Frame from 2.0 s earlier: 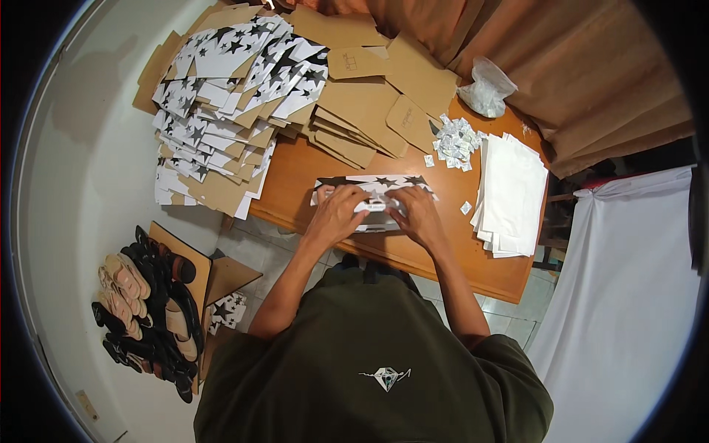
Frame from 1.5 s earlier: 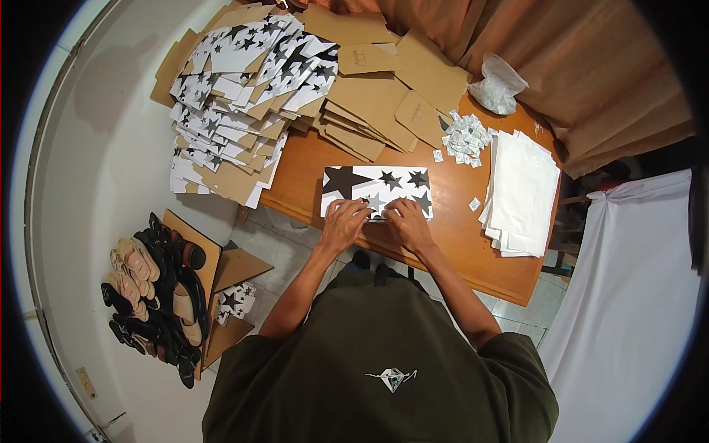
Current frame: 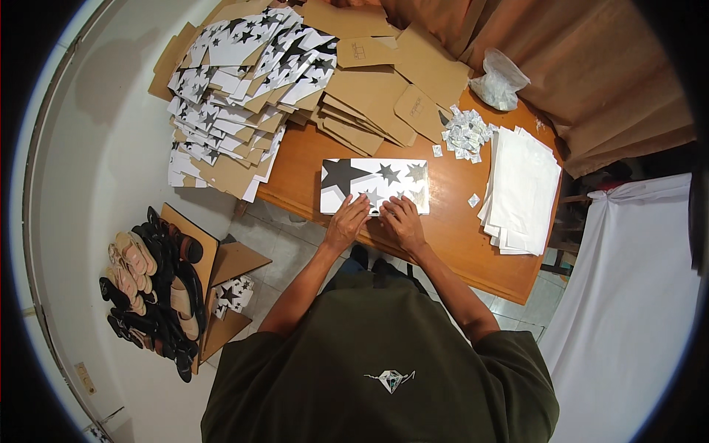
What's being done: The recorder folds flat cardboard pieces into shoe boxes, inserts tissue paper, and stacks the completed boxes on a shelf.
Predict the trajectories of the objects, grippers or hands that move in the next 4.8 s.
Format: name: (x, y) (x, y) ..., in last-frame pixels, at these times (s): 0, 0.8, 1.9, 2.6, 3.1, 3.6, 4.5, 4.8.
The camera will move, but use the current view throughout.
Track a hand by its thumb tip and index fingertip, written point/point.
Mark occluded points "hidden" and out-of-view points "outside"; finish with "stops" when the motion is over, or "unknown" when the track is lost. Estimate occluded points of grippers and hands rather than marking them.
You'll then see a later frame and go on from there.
left hand: (367, 218)/(369, 207) (339, 214)/(343, 204) (345, 219)/(352, 206) (351, 215)/(355, 202) (352, 219)/(357, 207) (368, 220)/(371, 211) (362, 215)/(368, 203) (369, 218)/(371, 205)
right hand: (384, 219)/(382, 208) (382, 221)/(383, 209) (364, 217)/(365, 206) (367, 217)/(364, 206) (371, 221)/(365, 210) (386, 219)/(384, 207) (382, 217)/(382, 210) (382, 219)/(381, 211)

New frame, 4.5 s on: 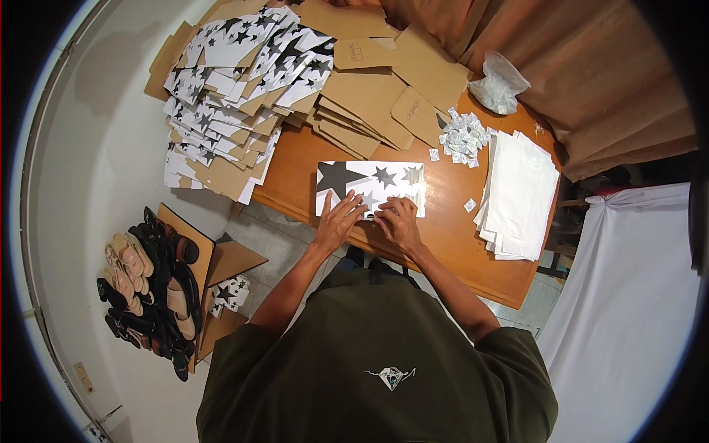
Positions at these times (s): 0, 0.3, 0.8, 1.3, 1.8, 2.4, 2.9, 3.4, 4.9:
left hand: (358, 219)/(364, 207) (364, 222)/(366, 209) (363, 222)/(364, 216) (364, 222)/(365, 214) (364, 219)/(366, 205) (363, 214)/(364, 204) (366, 222)/(367, 208) (363, 221)/(366, 207) (403, 235)/(393, 226)
right hand: (377, 220)/(378, 214) (377, 223)/(376, 215) (384, 226)/(378, 217) (384, 226)/(380, 218) (380, 222)/(380, 212) (377, 220)/(378, 210) (383, 226)/(376, 214) (378, 222)/(377, 212) (415, 172)/(418, 157)

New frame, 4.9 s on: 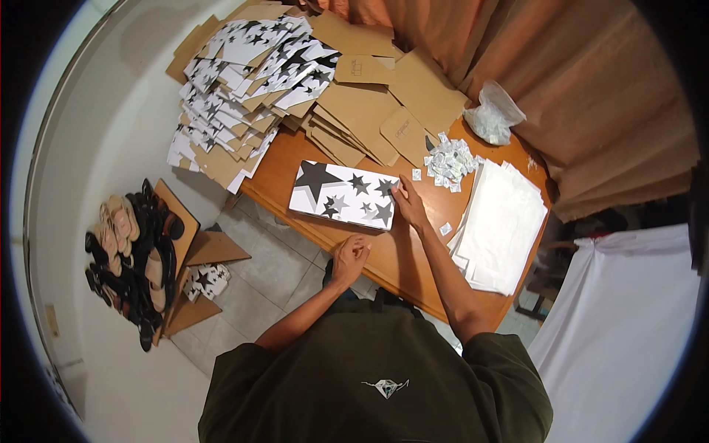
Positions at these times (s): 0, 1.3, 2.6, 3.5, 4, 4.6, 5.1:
star-patterned shoe box: (345, 195) (175, 401) hidden hidden hidden hidden hidden
left hand: (372, 248)/(364, 237) (214, 409)/(193, 412) unknown
right hand: (393, 189)/(400, 176) (213, 381)/(183, 360) unknown

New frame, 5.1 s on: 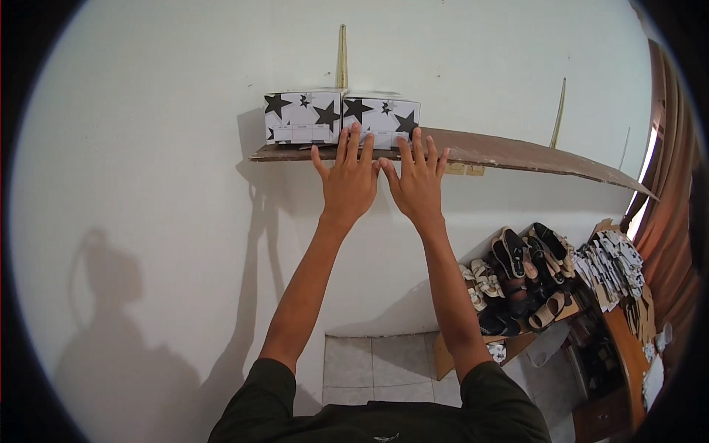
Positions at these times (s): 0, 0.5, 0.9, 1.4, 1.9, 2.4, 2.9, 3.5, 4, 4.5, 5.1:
star-patterned cardboard box blank: (618, 250) (618, 250) (618, 250) (618, 250) (618, 250) (618, 250) (618, 250) (618, 250) (618, 250) (637, 253) (661, 252)
left hand: (373, 160)/(368, 135) (371, 217)/(366, 189) (424, 307)/(424, 290) (555, 366)/(551, 355) (604, 356)/(602, 349) (619, 316)/(615, 312) (633, 294)/(627, 290) (631, 278)/(626, 275) (628, 268)/(624, 264) (630, 265)/(636, 249) (661, 249)/(659, 251)
right hand: (383, 160)/(401, 139) (408, 205)/(426, 174) (488, 324)/(498, 303) (585, 399)/(592, 390) (618, 385)/(623, 380) unknown

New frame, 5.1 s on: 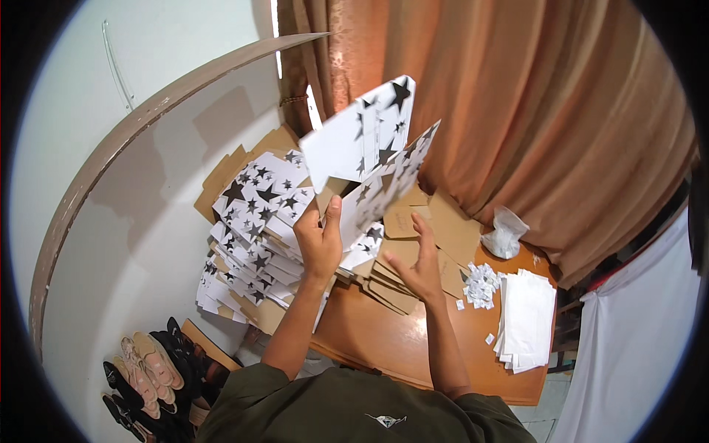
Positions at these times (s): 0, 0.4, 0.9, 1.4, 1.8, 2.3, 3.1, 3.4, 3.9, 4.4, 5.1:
star-patterned cardboard box blank: (371, 161) (474, 270) (503, 334) (505, 344) (493, 339) (497, 340) (503, 328) (494, 323) (496, 327) (516, 323) (519, 318)
left hand: (336, 200)/(337, 196) (457, 280)/(456, 295) (498, 328)/(496, 312) (480, 352)/(496, 315) (487, 351)/(489, 312) (490, 355)/(497, 312) (481, 315)/(486, 297) (474, 304)/(479, 286) (469, 324)/(484, 290) (471, 359)/(479, 319) (463, 321)/(466, 305)
right hand: (385, 254)/(415, 214) (431, 342)/(482, 288) (496, 362)/(516, 329) (501, 334)/(538, 324) (489, 329)/(528, 316) (497, 334)/(532, 316) (527, 343)/(536, 316) (519, 338)/(517, 325) (526, 328)/(530, 313) (546, 317)/(551, 306) (551, 317)/(556, 305)

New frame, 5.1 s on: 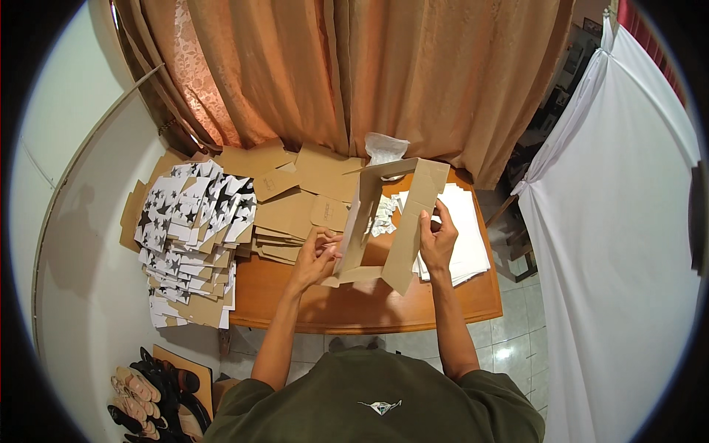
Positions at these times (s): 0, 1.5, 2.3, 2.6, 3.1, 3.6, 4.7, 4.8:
star-patterned cardboard box blank: (388, 225) (374, 245) (387, 238) (383, 245) (378, 250) (377, 250) (375, 263) (381, 261)
left hand: (333, 248)/(331, 233) (354, 252)/(355, 224) (377, 301)/(372, 235) (360, 236)/(336, 199) (370, 221)/(360, 202) (365, 225)/(367, 205) (364, 246)/(369, 204) (366, 250)/(368, 211)
right hand: (423, 211)/(428, 197) (375, 239)/(390, 211) (388, 225)/(406, 198) (383, 234)/(400, 205) (377, 240)/(392, 211) (381, 239)/(392, 208) (380, 263)/(377, 219) (385, 264)/(376, 222)

